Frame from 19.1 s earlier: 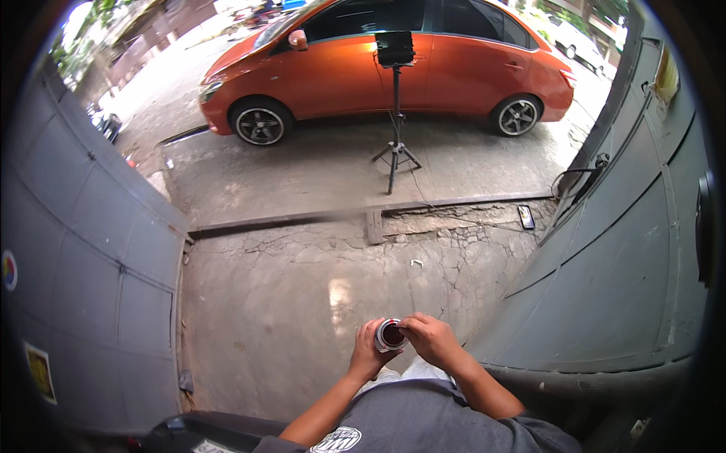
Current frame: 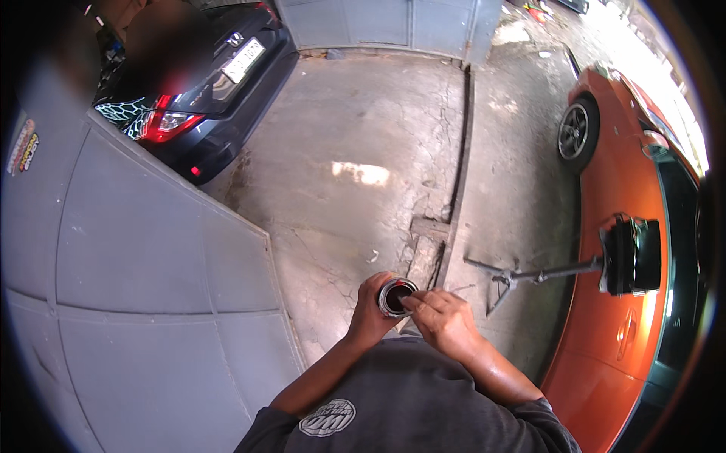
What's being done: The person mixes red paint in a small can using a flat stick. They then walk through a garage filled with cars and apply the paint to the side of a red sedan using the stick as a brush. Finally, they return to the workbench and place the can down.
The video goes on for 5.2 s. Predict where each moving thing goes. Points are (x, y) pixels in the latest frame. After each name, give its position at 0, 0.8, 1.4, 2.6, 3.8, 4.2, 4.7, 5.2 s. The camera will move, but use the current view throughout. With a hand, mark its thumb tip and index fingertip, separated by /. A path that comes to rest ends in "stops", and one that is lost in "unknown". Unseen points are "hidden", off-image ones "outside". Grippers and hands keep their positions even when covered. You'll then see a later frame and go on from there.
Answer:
small can of red paint: (397, 298) (292, 137) (199, 115) (122, 173) (88, 193) (81, 201) (81, 191) (82, 184)
flat metal mixing stick: (405, 300) (289, 115) (188, 98) (112, 160) (80, 183) stops
left hand: (405, 313)/(390, 276) (308, 146)/(280, 127) (208, 114)/(188, 115) (128, 170)/(114, 178) (91, 190)/(86, 194) (84, 198)/(82, 200) (87, 189)/(85, 192) (84, 179)/(82, 184)
right hand: (416, 317)/(409, 306) (300, 118)/(294, 113) (192, 98)/(187, 97) (115, 157)/(111, 158) (80, 184)/(81, 182) (53, 185)/(53, 183) (57, 184)/(56, 184) (72, 166)/(72, 165)

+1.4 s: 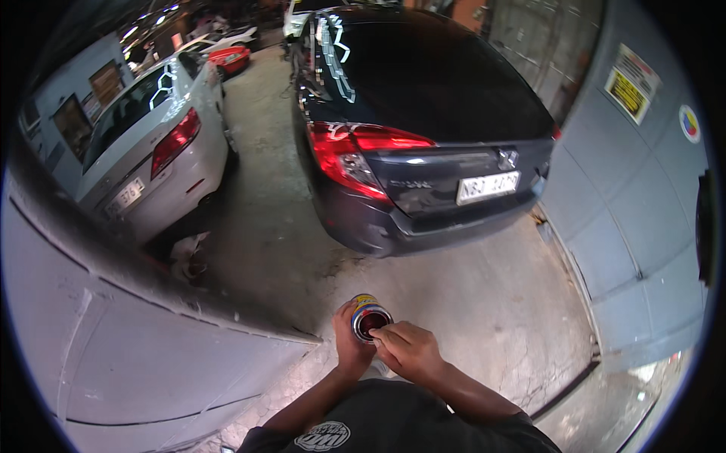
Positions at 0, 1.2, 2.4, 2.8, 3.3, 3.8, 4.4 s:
small can of red paint: (370, 320) (248, 171) (238, 90) (233, 79) (247, 66) (259, 57) (269, 44)
flat metal mixing stick: (374, 332) (246, 150) (238, 73) (246, 66) (253, 61) (257, 57) (271, 43)
left hand: (382, 327)/(358, 304) (260, 175)/(235, 165) (242, 91)/(235, 87) (238, 80)/(236, 79) (254, 71)/(250, 70) (264, 57)/(259, 58) (272, 44)/(269, 44)
right hand: (380, 340)/(376, 331) (253, 152)/(247, 147) (237, 73)/(240, 73) (224, 35)/(225, 33) (235, 33)/(235, 32) (268, 32)/(269, 32) (302, 69)/(304, 72)

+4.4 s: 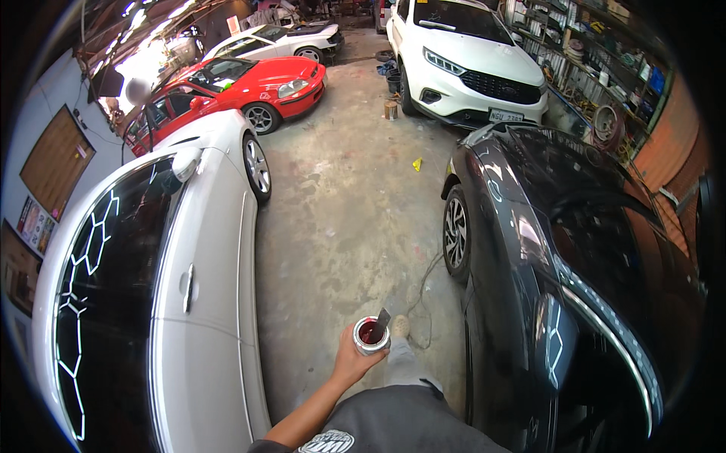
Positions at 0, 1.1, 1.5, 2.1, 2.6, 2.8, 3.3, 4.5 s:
small can of red paint: (371, 334) (341, 113) (354, 83) (349, 63) (356, 55) (355, 51) (349, 41) (354, 29)
flat metal mixing stick: (380, 324) (353, 92) (367, 68) (357, 51) (361, 43) (357, 42) (349, 34) (354, 24)
left hand: (386, 354)/(369, 327) (343, 118)/(339, 110) (357, 85)/(354, 82) (350, 64)/(350, 63) (357, 55)/(356, 55) (357, 52)/(355, 51) (351, 42)/(348, 39) (355, 30)/(353, 27)
right hand: (464, 439)/(467, 439) (364, 79)/(364, 83) (376, 57)/(376, 60) (364, 43)/(364, 45) (365, 39)/(365, 41) (358, 40)/(360, 42) (350, 35)/(349, 34) (355, 25)/(354, 24)

